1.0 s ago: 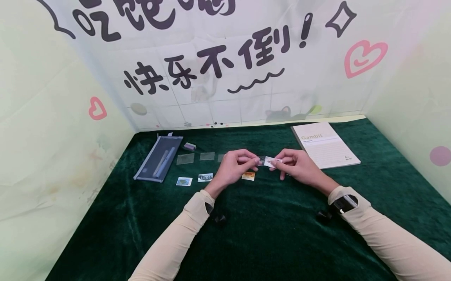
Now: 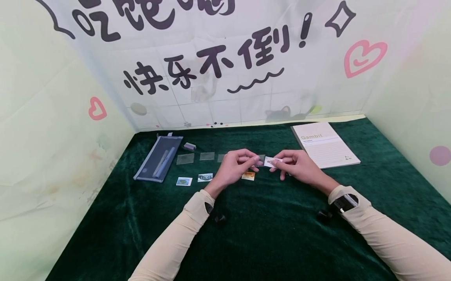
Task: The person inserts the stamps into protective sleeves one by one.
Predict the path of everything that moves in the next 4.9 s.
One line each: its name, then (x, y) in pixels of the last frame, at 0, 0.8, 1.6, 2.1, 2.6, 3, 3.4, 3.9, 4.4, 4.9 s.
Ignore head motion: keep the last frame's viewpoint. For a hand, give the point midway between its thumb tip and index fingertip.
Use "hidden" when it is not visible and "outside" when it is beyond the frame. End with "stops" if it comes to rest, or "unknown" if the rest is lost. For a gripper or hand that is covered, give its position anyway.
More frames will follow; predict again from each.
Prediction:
clear plastic stamp sleeve: (261, 161) (262, 162) (263, 161) (264, 164) (263, 161) (263, 162) (263, 163) (262, 164) (266, 167) (268, 169)
left hand: (260, 159) (261, 160) (261, 161) (263, 162) (262, 160) (263, 161) (263, 162) (264, 163) (259, 159) (245, 152)

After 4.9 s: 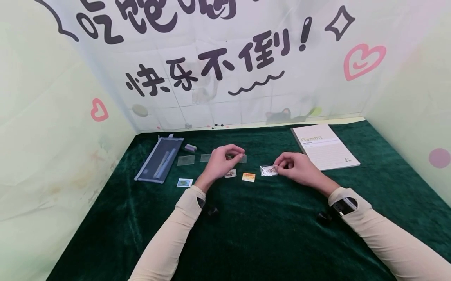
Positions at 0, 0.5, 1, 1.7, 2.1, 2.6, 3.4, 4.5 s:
orange stamp: (249, 177) (249, 177) (249, 177) (248, 176) (250, 170) (255, 166) (254, 157) (253, 158)
right hand: (278, 168) (273, 168) (254, 175) (250, 175) (252, 172) (256, 168) (256, 159) (257, 157)

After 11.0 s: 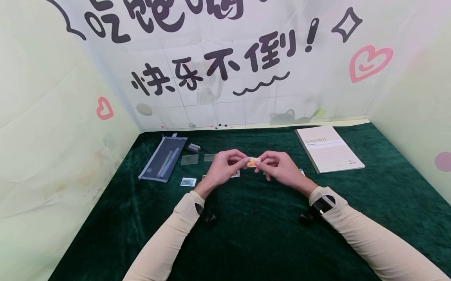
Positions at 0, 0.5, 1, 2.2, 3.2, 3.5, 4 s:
left hand: (249, 159) (250, 160) (252, 161) (253, 163) (230, 157) stops

